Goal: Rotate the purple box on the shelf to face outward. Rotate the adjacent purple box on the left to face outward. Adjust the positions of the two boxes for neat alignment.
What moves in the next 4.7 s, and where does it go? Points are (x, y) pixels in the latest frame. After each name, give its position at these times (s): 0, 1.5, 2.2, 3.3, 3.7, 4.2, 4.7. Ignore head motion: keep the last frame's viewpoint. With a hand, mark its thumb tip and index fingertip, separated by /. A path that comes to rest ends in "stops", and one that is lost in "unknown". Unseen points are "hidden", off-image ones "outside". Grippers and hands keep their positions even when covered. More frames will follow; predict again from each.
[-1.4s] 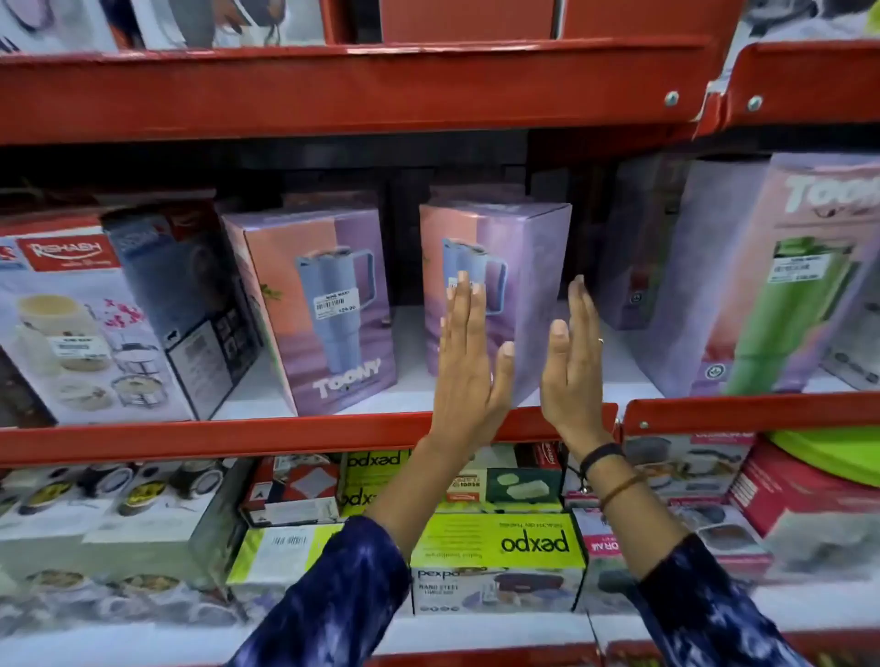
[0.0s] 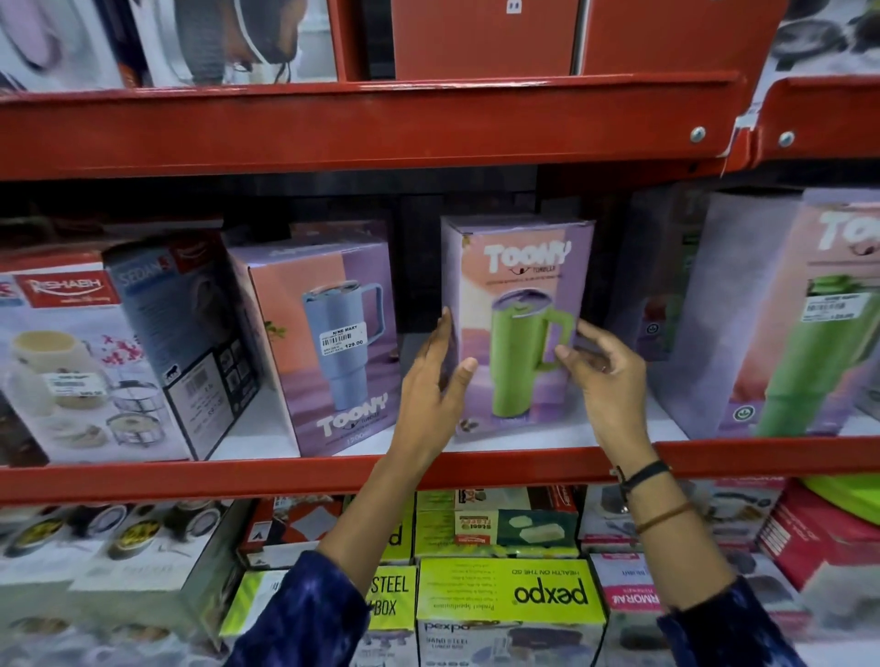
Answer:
purple Toony tumbler box: (323, 345) (326, 339) (324, 327) (315, 347) (305, 358) stops
left hand: (476, 357)/(445, 304) (262, 358)/(251, 324) (202, 336)/(258, 311) (195, 374)/(251, 334) (166, 410)/(228, 355) (287, 440)/(282, 376) (442, 369)/(434, 328)
right hand: (556, 352)/(568, 321) (276, 405)/(329, 356) (290, 375)/(382, 318) (397, 361)/(387, 360) (418, 383)/(393, 378) (486, 392)/(458, 375) (589, 350)/(579, 339)

